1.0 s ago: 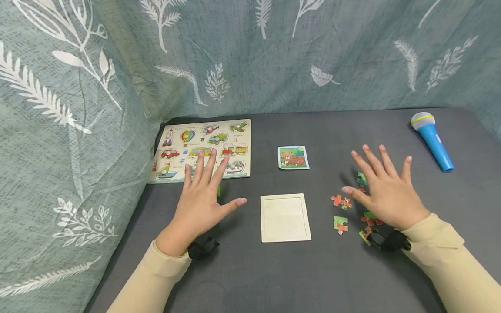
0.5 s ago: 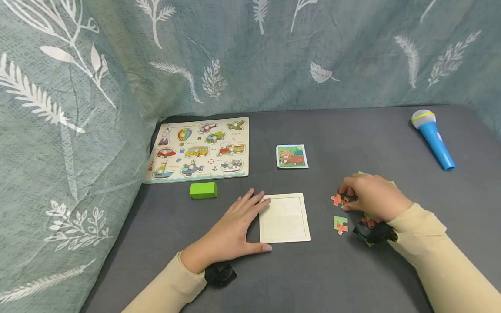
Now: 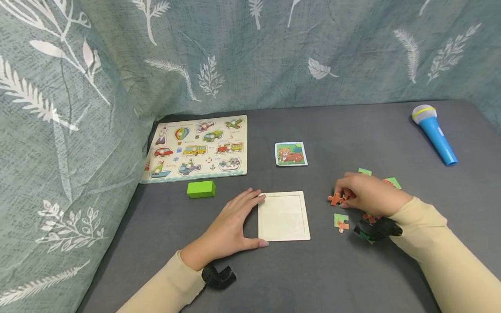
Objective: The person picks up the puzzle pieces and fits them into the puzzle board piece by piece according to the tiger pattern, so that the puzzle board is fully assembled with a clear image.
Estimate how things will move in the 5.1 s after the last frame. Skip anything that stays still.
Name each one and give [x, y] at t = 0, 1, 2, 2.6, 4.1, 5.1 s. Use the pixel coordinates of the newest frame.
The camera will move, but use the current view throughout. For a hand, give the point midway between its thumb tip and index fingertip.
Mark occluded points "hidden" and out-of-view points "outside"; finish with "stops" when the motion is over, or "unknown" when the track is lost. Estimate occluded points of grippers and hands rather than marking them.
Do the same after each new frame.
mostly orange jigsaw piece: [337, 199] [293, 210] [281, 218] stops
green and teal corner jigsaw piece: [365, 172] [365, 172] [365, 172] [363, 172] [293, 201] [293, 202]
right hand: [326, 203] [280, 200] [268, 216] [340, 171] [282, 202] [328, 217]

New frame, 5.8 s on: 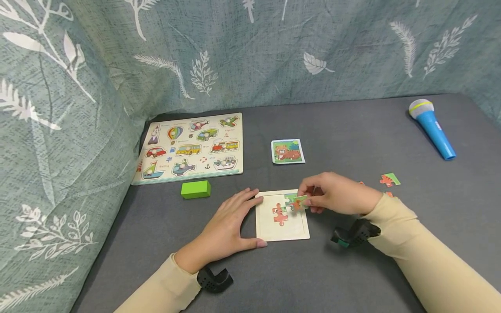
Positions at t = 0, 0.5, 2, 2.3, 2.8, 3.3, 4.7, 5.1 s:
green corner jigsaw piece with orange tab: [299, 202] [289, 194] [267, 201] stops
orange and teal edge jigsaw piece: [360, 189] [360, 189] [360, 189] [360, 189] [357, 189] [341, 185] [290, 212] [291, 212]
right hand: [291, 203] [277, 193] [271, 221] [286, 204] [341, 191] [320, 192] [280, 211] [286, 213]

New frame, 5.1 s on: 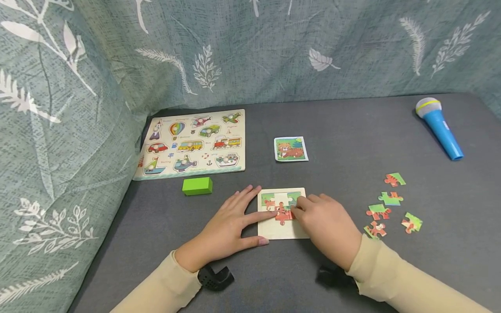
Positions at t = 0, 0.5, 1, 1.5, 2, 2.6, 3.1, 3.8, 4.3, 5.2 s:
right hand: [288, 213] [288, 212] [286, 214] [291, 208] [294, 207] [294, 207] [284, 215] [284, 214] [294, 203] [380, 176]

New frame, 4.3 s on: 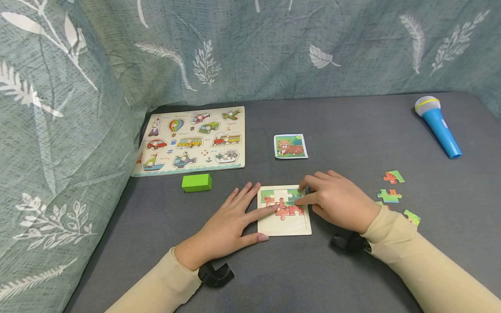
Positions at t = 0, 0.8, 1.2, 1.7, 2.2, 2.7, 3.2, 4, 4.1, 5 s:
orange and green corner jigsaw piece: [394, 177] [393, 178] [382, 172] [313, 201] [299, 213] [299, 221] stops
right hand: [293, 200] [379, 173] [363, 173] [293, 199] [284, 211] [286, 219] [287, 225] [287, 225] [288, 223] [289, 221]

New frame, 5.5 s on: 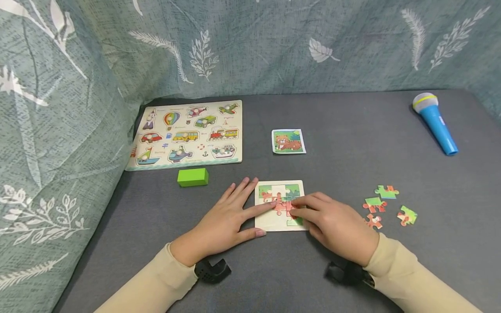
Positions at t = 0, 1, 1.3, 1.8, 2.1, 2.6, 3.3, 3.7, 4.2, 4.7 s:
green edge jigsaw piece with orange spot: [387, 191] [387, 191] [385, 190] [316, 178] [275, 187] [278, 190] stops
right hand: [287, 214] [372, 187] [374, 192] [302, 177] [268, 184] [266, 188] [268, 194] [271, 200] [340, 196] [360, 204]

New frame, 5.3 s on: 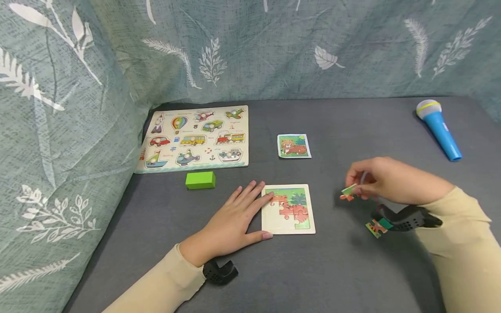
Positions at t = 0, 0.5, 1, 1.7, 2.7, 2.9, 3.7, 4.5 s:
half green, half orange edge jigsaw piece: [349, 192] [292, 204] [286, 205] [282, 220] [285, 223] stops
tiger face edge jigsaw piece: [376, 228] [376, 228] [376, 228] [376, 228] hidden hidden [372, 231] [301, 205]
right hand: [339, 191] [280, 197] [275, 202] [273, 217] [277, 219] [283, 216] [355, 226] [289, 205]

